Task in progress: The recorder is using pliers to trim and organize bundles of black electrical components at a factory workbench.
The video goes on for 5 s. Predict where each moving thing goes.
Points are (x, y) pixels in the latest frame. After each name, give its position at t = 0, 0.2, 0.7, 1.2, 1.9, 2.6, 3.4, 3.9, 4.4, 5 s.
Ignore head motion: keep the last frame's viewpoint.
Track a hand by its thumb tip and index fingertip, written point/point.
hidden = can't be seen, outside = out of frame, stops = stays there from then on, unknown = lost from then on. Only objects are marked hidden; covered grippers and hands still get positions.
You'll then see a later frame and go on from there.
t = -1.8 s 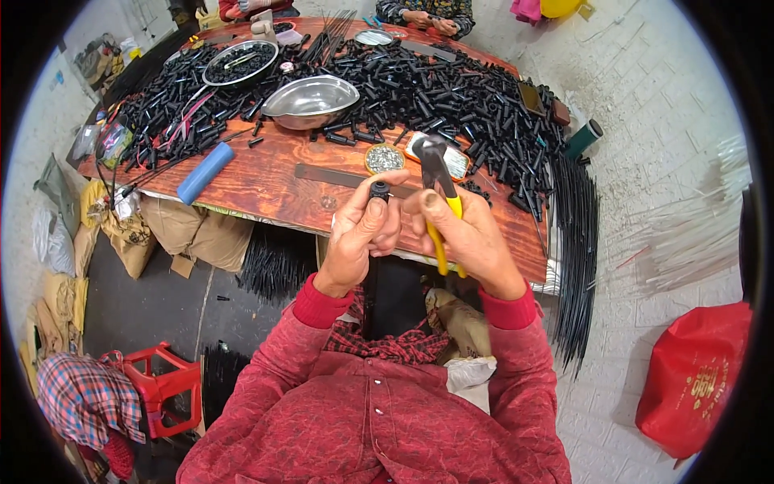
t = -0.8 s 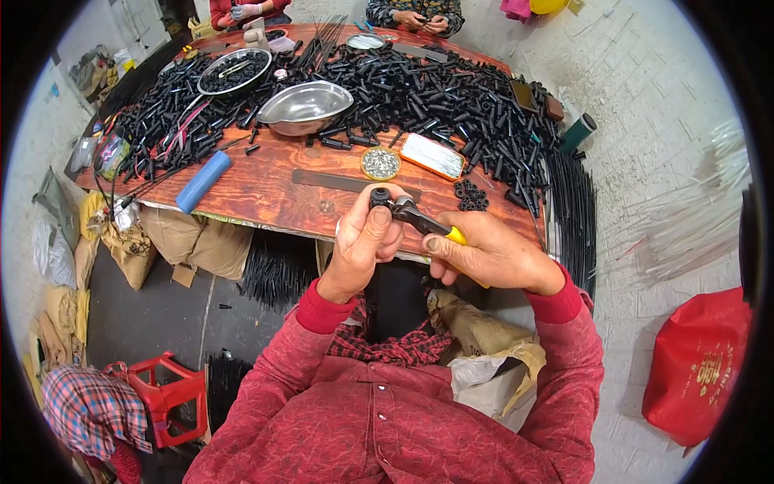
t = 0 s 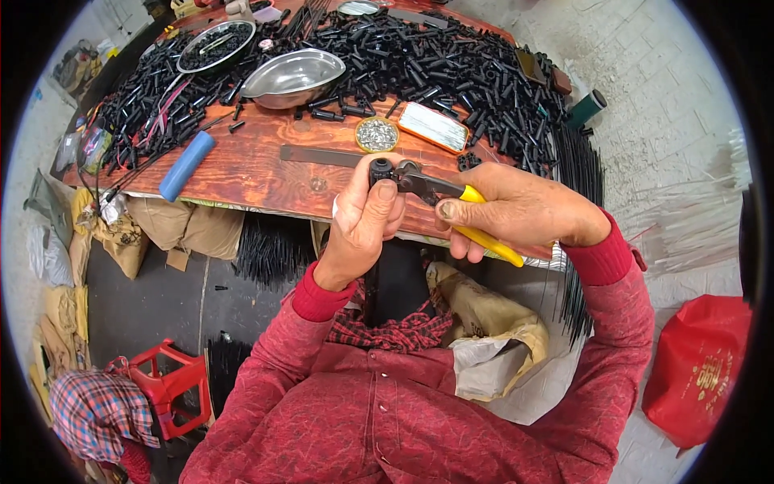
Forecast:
yellow-handled cutting pliers: (457, 206) (454, 196) (424, 183) (449, 199) (450, 214) (444, 199) (434, 201) (446, 202) stops
black rib bundle with round hub: (381, 178) (379, 169) (362, 165) (364, 195) (371, 203) (377, 184) (394, 219) (315, 192) (346, 202) (371, 200)
left hand: (389, 179)/(406, 168) (391, 172)/(403, 160) (369, 163)/(386, 145) (353, 191)/(397, 173) (381, 207)/(398, 197) (375, 182)/(410, 168) (399, 264)/(399, 270) (323, 192)/(353, 162) (341, 197)/(381, 187) (368, 239)/(428, 217)
right hand: (438, 208)/(440, 221) (437, 196)/(450, 216) (416, 196)/(431, 189) (437, 222)/(451, 204) (443, 236)/(468, 229) (434, 219)/(457, 230) (433, 212)/(442, 194) (370, 299)/(370, 284) (410, 296)/(385, 302) (417, 303)/(400, 316)

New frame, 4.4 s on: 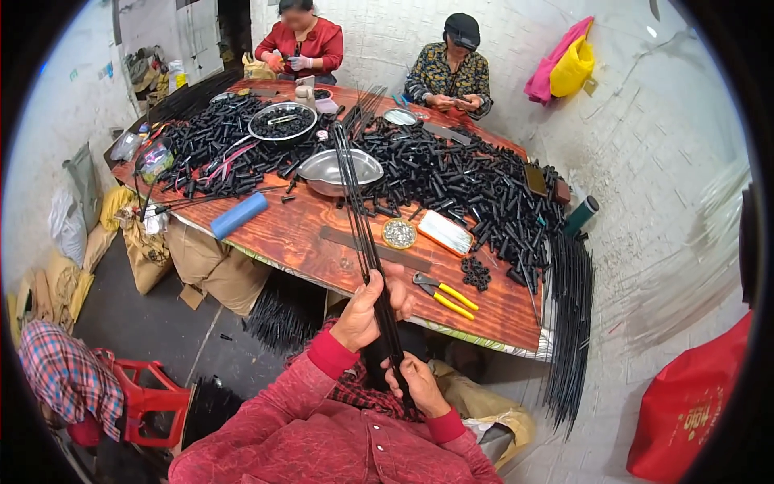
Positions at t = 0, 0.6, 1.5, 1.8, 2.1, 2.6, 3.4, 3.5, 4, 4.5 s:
black rib bundle with round hub: (373, 276) (392, 277) (429, 295) (324, 338) (314, 346) hidden hidden hidden hidden hidden
left hand: (372, 269)/(401, 268) (387, 299)/(432, 295) (423, 332)/(434, 328) (362, 363)/(373, 357) (305, 323)/(313, 326) (249, 284)/(253, 290) (317, 314)/(322, 310) (318, 315)/(321, 312) (324, 319)/(327, 316) (327, 318)/(329, 316)
right hand: (409, 359)/(387, 366) (413, 369)/(397, 380) (422, 361)/(412, 372) (396, 386)/(399, 383) (361, 394)/(357, 376) (376, 385)/(368, 382) (577, 334)/(577, 332) (563, 336)/(570, 333) (565, 324)/(566, 330) (552, 327)/(559, 332)

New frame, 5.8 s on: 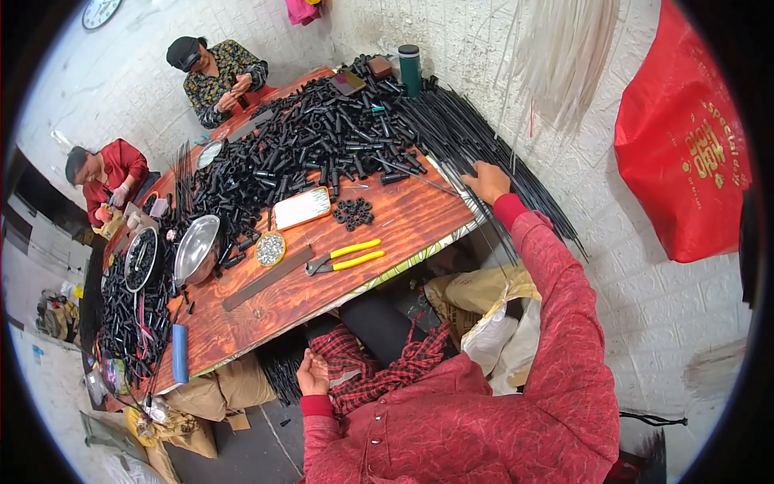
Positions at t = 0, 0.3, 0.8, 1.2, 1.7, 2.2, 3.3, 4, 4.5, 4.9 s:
loose bunch of black ribs: (484, 181) (483, 175) (468, 154) (477, 103) (447, 97) (384, 72) (285, 330) (304, 371) (305, 363) (300, 359)
left hand: (307, 354)/(308, 349) (308, 356)/(309, 350) (307, 355)/(307, 350) (307, 356)/(307, 350) (306, 355)/(306, 350) (326, 349)/(331, 343) (389, 410)/(400, 395) (318, 382)/(326, 364) (319, 368)/(321, 354) (315, 366)/(317, 349)
right hand: (464, 176)/(476, 175) (464, 174)/(471, 177) (454, 143)/(452, 155) (452, 93)/(447, 99) (441, 86)/(434, 91) (380, 137)/(370, 143) (399, 352)/(394, 357) (391, 370)/(386, 374) (381, 364)/(377, 366) (377, 360)/(371, 358)

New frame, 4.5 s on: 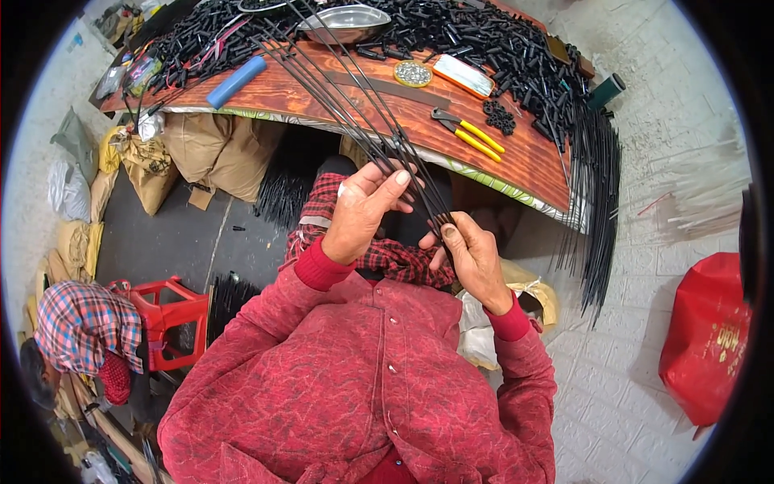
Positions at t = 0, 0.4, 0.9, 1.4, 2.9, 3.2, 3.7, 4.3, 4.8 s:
loose bunch of black ribs: (387, 163) (380, 159) (372, 152) (365, 161) (402, 173) (416, 188) (405, 214) (404, 205) (405, 205)
left hand: (402, 176)/(410, 170) (395, 173)/(406, 164) (397, 167)/(405, 166) (389, 171)/(394, 164) (419, 208)/(428, 198) (429, 209)/(439, 205) (420, 236)/(426, 232) (418, 224)/(424, 221) (419, 224)/(426, 221)
right hand: (448, 226)/(436, 227) (443, 222)/(434, 217) (445, 214)/(435, 208) (522, 219)/(506, 215) (425, 244)/(410, 246) (435, 250)/(419, 250) (579, 196)/(575, 193) (577, 193)/(581, 202) (584, 195)/(585, 199)

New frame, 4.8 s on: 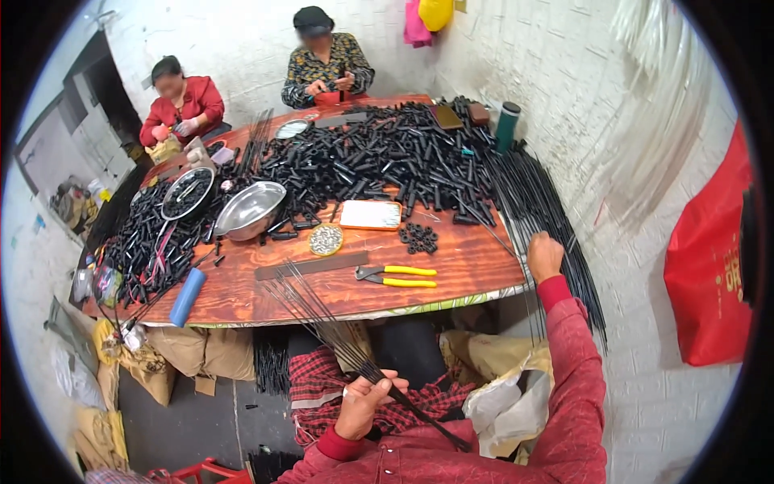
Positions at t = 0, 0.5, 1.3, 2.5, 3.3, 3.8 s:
loose bunch of black ribs: (366, 369) (364, 366) (356, 365) (361, 359) (350, 334) (352, 343)
left hand: (386, 381)/(392, 372) (385, 379)/(392, 372) (373, 378)/(379, 365) (362, 356)/(371, 348) (343, 320)/(356, 317) (332, 352)/(324, 330)
right hand: (534, 242)/(537, 245) (533, 236)/(536, 239) (565, 190)/(558, 190) (383, 371)/(380, 375) (353, 337)/(344, 348) (356, 348)/(351, 359)

